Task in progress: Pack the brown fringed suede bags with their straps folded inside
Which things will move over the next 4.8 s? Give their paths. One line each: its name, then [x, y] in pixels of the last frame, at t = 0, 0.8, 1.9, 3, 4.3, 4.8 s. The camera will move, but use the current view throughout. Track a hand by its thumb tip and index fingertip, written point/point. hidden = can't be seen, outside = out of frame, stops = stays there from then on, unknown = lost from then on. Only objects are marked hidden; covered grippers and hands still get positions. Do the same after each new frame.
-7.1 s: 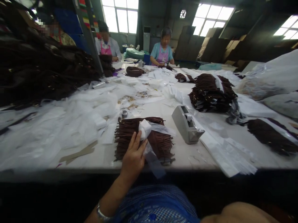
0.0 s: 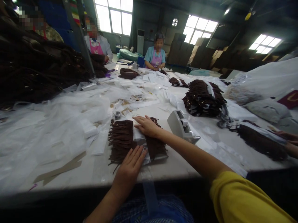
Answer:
translucent white wrapping strip: [142, 144] [141, 147] [154, 191] [143, 143] [139, 136] [139, 136]
left hand: [138, 161]/[147, 150] [140, 164]/[147, 153] [140, 165]/[146, 155] [142, 160]/[140, 149] [139, 153]/[147, 141] [141, 153]/[147, 142]
right hand: [136, 126]/[132, 119] [161, 190]/[150, 184] [160, 200]/[153, 200] [141, 135]/[141, 136] [197, 127]/[195, 128] [206, 133]/[202, 135]

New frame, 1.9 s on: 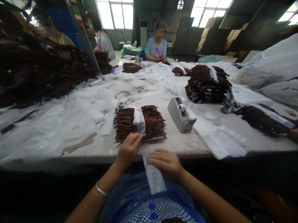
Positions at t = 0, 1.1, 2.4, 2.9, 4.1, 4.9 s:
translucent white wrapping strip: [150, 160] [142, 126] [139, 121] stops
left hand: [139, 143]/[144, 135] [140, 138]/[138, 129] [139, 134]/[146, 125] [140, 134]/[146, 125] [138, 133]/[146, 125] [138, 134]/[145, 124]
right hand: [154, 165]/[147, 163] [140, 119]/[140, 120] [192, 109]/[191, 111] [198, 113]/[196, 115] [146, 119]/[149, 117] [141, 104]/[139, 103]

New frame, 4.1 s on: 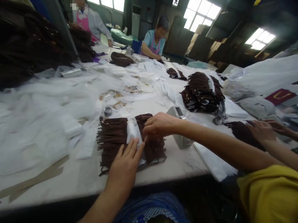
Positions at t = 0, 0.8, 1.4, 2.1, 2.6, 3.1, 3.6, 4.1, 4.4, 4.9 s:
left hand: [134, 156]/[144, 143] [134, 156]/[144, 143] [125, 170]/[128, 153] [152, 167]/[155, 150] [111, 171]/[125, 151] [128, 172]/[134, 152] [133, 166]/[144, 157] [144, 160]/[145, 142] [143, 160]/[145, 142] unknown
right hand: [146, 139]/[149, 134] [138, 115]/[136, 112] [159, 158]/[149, 148] [166, 162]/[164, 157] [160, 159]/[154, 157] [166, 157]/[159, 155] [174, 155]/[166, 154] [147, 141]/[144, 137] [158, 128]/[151, 125] [166, 122]/[159, 122]

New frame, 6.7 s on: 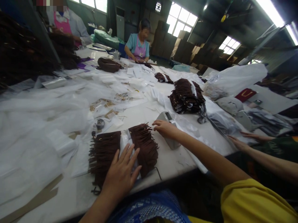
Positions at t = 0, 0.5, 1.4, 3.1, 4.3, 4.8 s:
left hand: [139, 166]/[140, 150] [140, 166]/[140, 150] [132, 170]/[134, 153] [65, 180]/[75, 178] [68, 201]/[71, 205] [73, 211]/[81, 209]
right hand: [157, 130]/[152, 131] [158, 139]/[155, 140] [151, 166]/[147, 163] [133, 173]/[126, 162] stops

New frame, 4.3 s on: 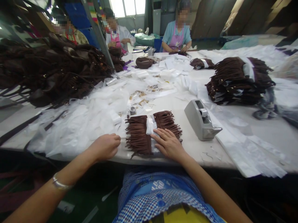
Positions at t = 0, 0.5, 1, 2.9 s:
brown fringed suede bag: [152, 133] [152, 133] [151, 138] [286, 104]
translucent white wrapping strip: [152, 130] [152, 130] [150, 138] outside
left hand: [118, 145]/[119, 148] [120, 151]/[123, 153] [146, 135]/[144, 125] [227, 124]/[223, 120]
right hand: [156, 145]/[151, 136] [155, 145]/[151, 136] [156, 137]/[154, 129] outside

